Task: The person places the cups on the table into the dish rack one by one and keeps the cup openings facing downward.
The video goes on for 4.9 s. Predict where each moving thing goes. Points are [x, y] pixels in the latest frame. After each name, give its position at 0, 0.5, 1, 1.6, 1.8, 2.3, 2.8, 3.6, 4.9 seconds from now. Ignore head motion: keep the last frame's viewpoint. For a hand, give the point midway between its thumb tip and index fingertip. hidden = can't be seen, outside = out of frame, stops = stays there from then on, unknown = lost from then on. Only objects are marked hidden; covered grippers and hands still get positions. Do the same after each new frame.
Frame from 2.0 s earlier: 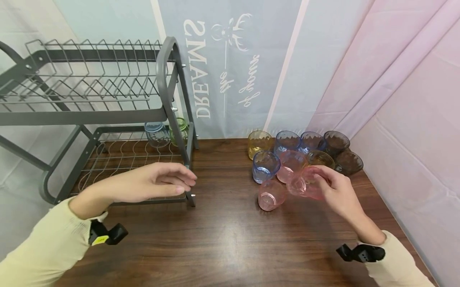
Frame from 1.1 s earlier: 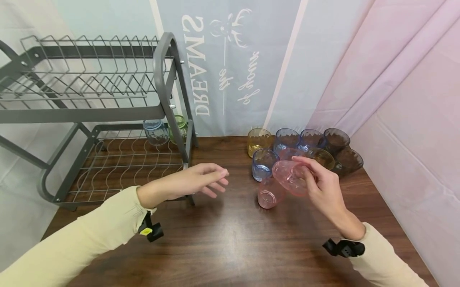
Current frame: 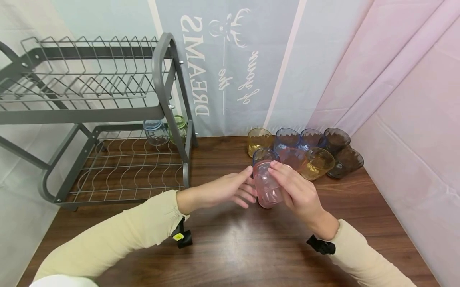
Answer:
pink glass cup: [267, 183] [263, 182] [258, 180] [256, 180] [254, 182] [247, 186] [233, 186] [191, 183] [132, 146]
left hand: [258, 179] [262, 176] [257, 174] [261, 182] [259, 183] [252, 183] [237, 185] [194, 183] [131, 144]
right hand: [278, 177] [271, 179] [270, 187] [280, 182] [279, 181] [277, 175] [279, 183] [283, 183] [278, 187]

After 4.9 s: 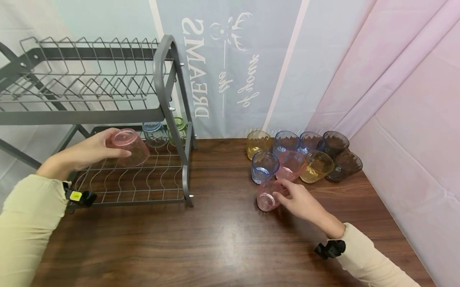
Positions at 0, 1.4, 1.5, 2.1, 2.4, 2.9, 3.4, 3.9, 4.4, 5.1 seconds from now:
pink glass cup: [131, 147] [128, 135] [128, 135] [132, 135] stops
pink glass cup: [270, 196] [270, 196] [270, 196] [270, 196] [270, 196] [271, 197] [271, 198] [273, 197] [276, 192] [277, 187]
left hand: [130, 145] [131, 132] [132, 131] [136, 130] [136, 130] [137, 132] [118, 119] [119, 132] [123, 155] [152, 183]
right hand: [277, 190] [278, 190] [279, 190] [276, 190] [277, 192] [278, 192] [277, 192] [279, 189] [281, 184] [283, 177]

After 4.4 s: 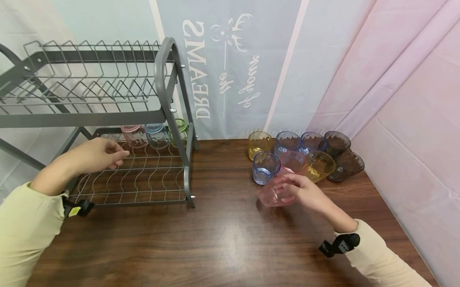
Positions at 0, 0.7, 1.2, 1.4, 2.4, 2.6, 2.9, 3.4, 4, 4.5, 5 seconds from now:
pink glass cup: [277, 192] [278, 187] [275, 184] [272, 184] [258, 179] [255, 179] [249, 180] [245, 181] [242, 185] [234, 189] [207, 187]
left hand: [125, 157] [154, 184] [196, 192] [210, 189] [248, 179] [250, 177] [249, 174] [253, 179] [250, 182] [243, 186] [216, 185]
right hand: [283, 184] [284, 177] [283, 174] [281, 173] [271, 168] [266, 172] [260, 181] [269, 180] [269, 183] [289, 178] [313, 158]

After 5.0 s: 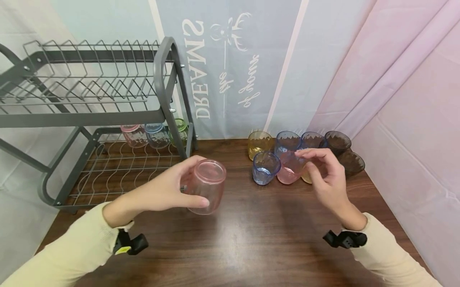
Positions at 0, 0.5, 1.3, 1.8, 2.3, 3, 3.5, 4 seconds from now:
pink glass cup: [206, 187] [161, 177] [118, 145] [106, 138] [100, 136] [103, 138] [109, 138] [110, 136]
dark smoky glass cup: [352, 164] [352, 164] [352, 164] [352, 164] [341, 167] stops
left hand: [215, 185] [170, 175] [121, 141] [109, 132] [106, 128] [107, 128] [111, 131] [111, 132]
right hand: [313, 158] [343, 137] [370, 136] [364, 148] [356, 156] stops

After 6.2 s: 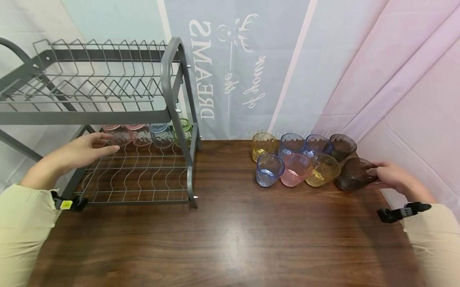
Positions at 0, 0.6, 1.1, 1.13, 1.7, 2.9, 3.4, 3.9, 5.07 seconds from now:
dark smoky glass cup: [356, 175] [367, 175] [359, 173] [360, 173] [352, 174] [296, 176] [277, 177] [267, 179] [251, 178]
left hand: [114, 140] [139, 159] [174, 182] [176, 183] [206, 181] [249, 180] [256, 175] [263, 171] [257, 174]
right hand: [374, 171] [377, 172] [369, 165] [368, 165] [362, 163] [302, 162] [287, 160] [278, 168] [282, 168]

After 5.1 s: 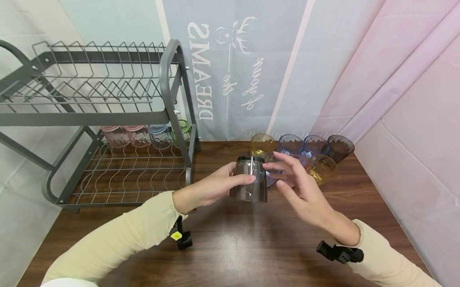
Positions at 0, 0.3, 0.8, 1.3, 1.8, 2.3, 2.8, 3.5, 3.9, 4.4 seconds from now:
dark smoky glass cup: [249, 179] [249, 182] [235, 190] [204, 190] [171, 184] [141, 169] [140, 154] [156, 148] [164, 148] [171, 149]
left hand: [255, 174] [253, 176] [242, 184] [209, 185] [172, 179] [140, 164] [140, 151] [157, 146] [166, 146] [174, 146]
right hand: [280, 168] [285, 165] [299, 160] [322, 151] [336, 147] [343, 156] [340, 160] [335, 164] [333, 165] [332, 168]

